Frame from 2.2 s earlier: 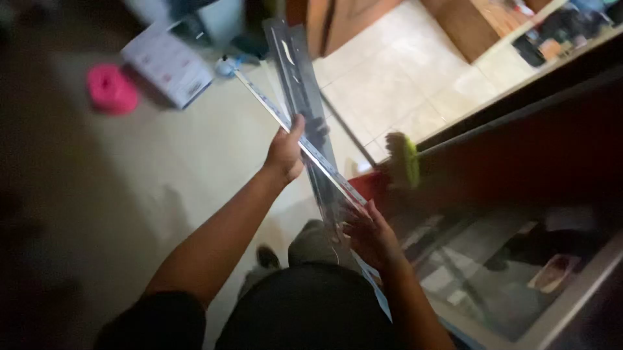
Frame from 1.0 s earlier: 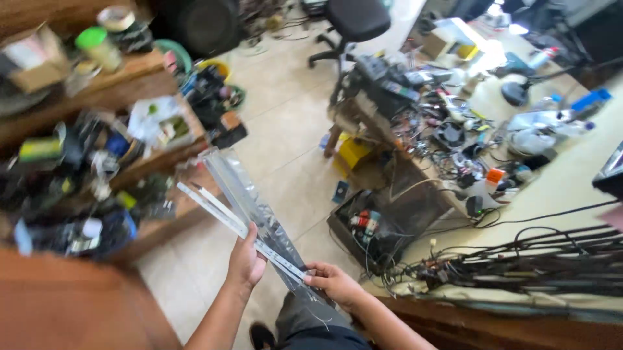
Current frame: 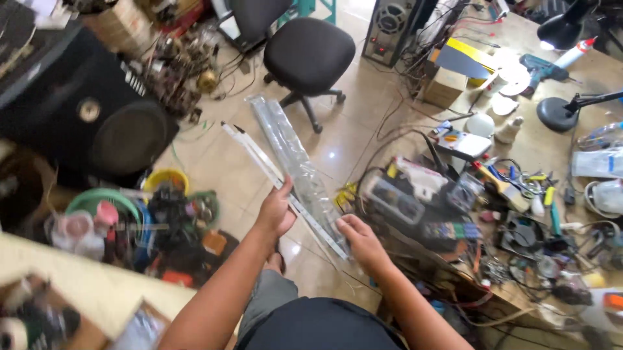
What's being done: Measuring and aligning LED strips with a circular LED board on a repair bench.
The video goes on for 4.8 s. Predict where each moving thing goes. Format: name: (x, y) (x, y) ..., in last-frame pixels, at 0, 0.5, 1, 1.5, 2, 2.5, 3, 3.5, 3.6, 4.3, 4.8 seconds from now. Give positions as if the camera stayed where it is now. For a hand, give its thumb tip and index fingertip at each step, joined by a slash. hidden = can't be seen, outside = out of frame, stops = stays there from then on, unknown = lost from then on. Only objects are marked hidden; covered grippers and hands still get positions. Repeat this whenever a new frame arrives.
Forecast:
pair of bare LED strips: (284, 192) (320, 91) outside outside outside (447, 6) (421, 6) (411, 14) (410, 17) (404, 19) (403, 20)
crinkled silver sleeve of LED strips: (304, 175) (338, 85) outside outside outside (463, 12) (433, 4) (419, 6) (421, 8) (408, 27) (414, 29)
silver sleeve with wired LED strip: (290, 170) (331, 80) outside outside outside (464, 7) (434, 3) (421, 8) (421, 11) (411, 28) (416, 30)
left hand: (291, 176)/(296, 169) (329, 93)/(335, 95) outside outside outside (451, 11)/(451, 13) (433, 4)/(434, 16) (424, 3)/(423, 20) (422, 11)/(421, 22) (412, 17)/(418, 29) (404, 20)/(414, 30)
right hand: (339, 220)/(337, 220) (338, 119)/(335, 123) (406, 64)/(400, 70) (411, 79)/(407, 88) (365, 91)/(360, 102) (366, 97)/(365, 106) (395, 19)/(393, 21) (391, 15)/(393, 21) (392, 13)/(398, 19) (389, 30)/(391, 31) (394, 32)/(395, 32)

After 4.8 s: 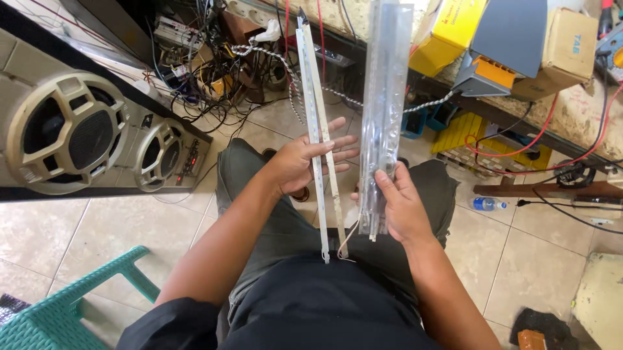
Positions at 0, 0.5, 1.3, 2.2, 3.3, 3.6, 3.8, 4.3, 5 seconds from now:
LED strip with black connector tip: (324, 136) (298, 130) outside outside outside outside outside outside outside
pair of bare LED strips: (313, 146) (285, 131) outside outside outside outside outside outside outside
crinkled silver sleeve of LED strips: (391, 122) (375, 106) outside outside outside outside outside stops
silver sleeve with wired LED strip: (373, 115) (352, 106) outside outside outside outside outside outside outside
left hand: (335, 146)/(342, 118) (303, 125)/(311, 101) outside outside outside outside outside outside outside
right hand: (378, 170)/(377, 167) (371, 159)/(372, 149) outside/(17, 0) outside outside outside outside outside outside

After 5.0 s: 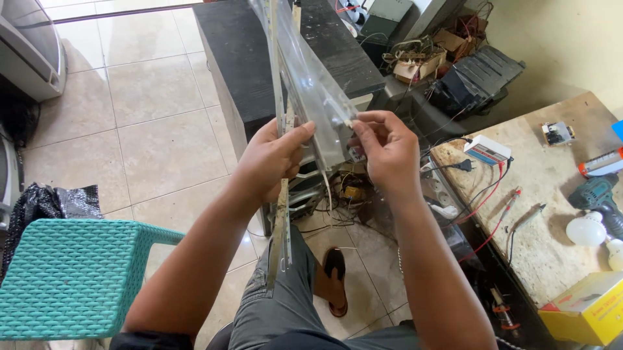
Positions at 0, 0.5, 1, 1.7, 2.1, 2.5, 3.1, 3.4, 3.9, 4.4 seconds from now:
LED strip with black connector tip: (287, 151) (312, 165) (290, 150) (315, 139) (333, 160) (317, 153) (324, 155) (335, 168) (342, 170) (344, 169)
pair of bare LED strips: (281, 131) (309, 148) (280, 127) (299, 137) (302, 156) (303, 161) (305, 158) (317, 164) (322, 168) (315, 165)
silver sleeve with wired LED strip: (304, 87) (303, 79) (343, 24) (340, 59) stops
left hand: (312, 124)/(307, 130) (343, 161)/(341, 158) (290, 117)/(307, 110) (317, 132)/(331, 119) (315, 146)/(337, 130) (318, 152)/(338, 138) (315, 149)/(340, 137) (324, 157)/(350, 139) (334, 166)/(355, 145) (309, 158)/(321, 146)
right hand: (352, 124)/(357, 117) (344, 177)/(361, 149) (386, 93)/(395, 76) (320, 200)/(330, 187) (353, 204)/(350, 185) (348, 219)/(350, 196) (345, 217)/(343, 209) (339, 224)/(340, 214) (334, 232)/(339, 218) (335, 234)/(340, 221)

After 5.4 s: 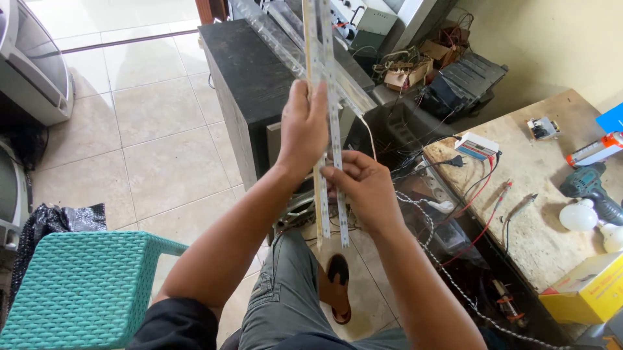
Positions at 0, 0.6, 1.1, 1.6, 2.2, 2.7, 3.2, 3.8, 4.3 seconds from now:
LED strip with black connector tip: (333, 117) (408, 171) (433, 211) (481, 276) (515, 346) (552, 346) (542, 344) outside outside
pair of bare LED strips: (315, 112) (243, 67) (243, 73) (232, 90) hidden hidden hidden hidden hidden
left hand: (331, 85)/(326, 100) (246, 50)/(209, 14) (253, 55)/(230, 36) (265, 55)/(255, 40) (540, 281)/(537, 277) (572, 335)/(558, 337) (560, 335)/(545, 338) (552, 341)/(544, 343) outside
right hand: (325, 170)/(331, 158) (407, 210)/(384, 205) (436, 264)/(409, 249) (478, 334)/(451, 313) outside (547, 346)/outside outside outside outside

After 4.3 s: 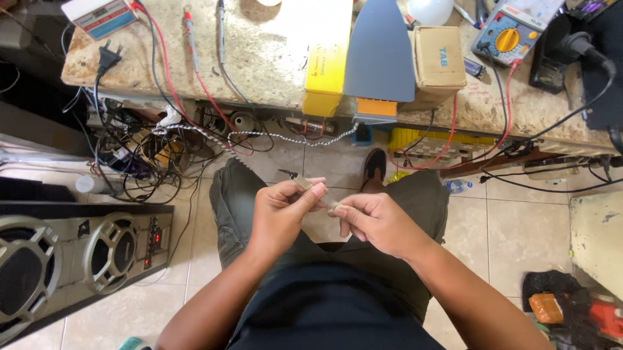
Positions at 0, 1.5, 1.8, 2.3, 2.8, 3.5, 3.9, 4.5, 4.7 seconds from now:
LED strip with black connector tip: (327, 201) (356, 210) (355, 206) (338, 202) (328, 195) (290, 178) (280, 175) (219, 187) (219, 186)
left hand: (324, 186)/(323, 193) (307, 166)/(308, 169) (289, 158)/(293, 158) (298, 171)/(304, 176) (273, 166)/(281, 171) (211, 158)/(220, 149) (213, 160)/(217, 148) (262, 192)/(268, 177) (292, 209)/(302, 199)
right hand: (337, 208)/(332, 222) (360, 207)/(356, 220) (362, 210)/(355, 213) (364, 215)/(356, 214) (389, 220)/(379, 212) (394, 208)/(398, 203) (389, 200)/(400, 190) (362, 209)/(356, 202) (353, 211)/(346, 204)

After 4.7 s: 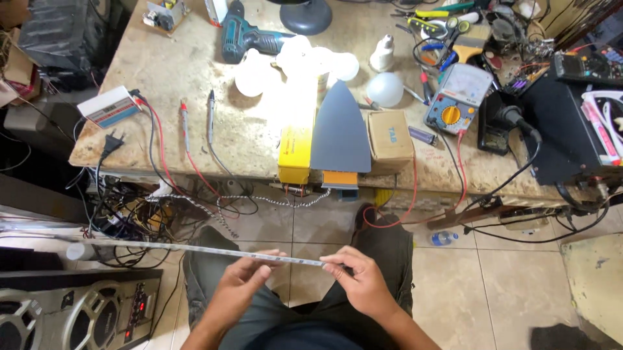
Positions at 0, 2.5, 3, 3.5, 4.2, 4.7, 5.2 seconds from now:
LED strip with black connector tip: (200, 249) (417, 349) (413, 347) (393, 344) (306, 302) (287, 286) (261, 296)
right hand: (325, 267)/(319, 261) outside outside/(429, 336) outside/(427, 343) (406, 341)/(403, 324) (393, 320)/(391, 308) (368, 306)/(365, 299)

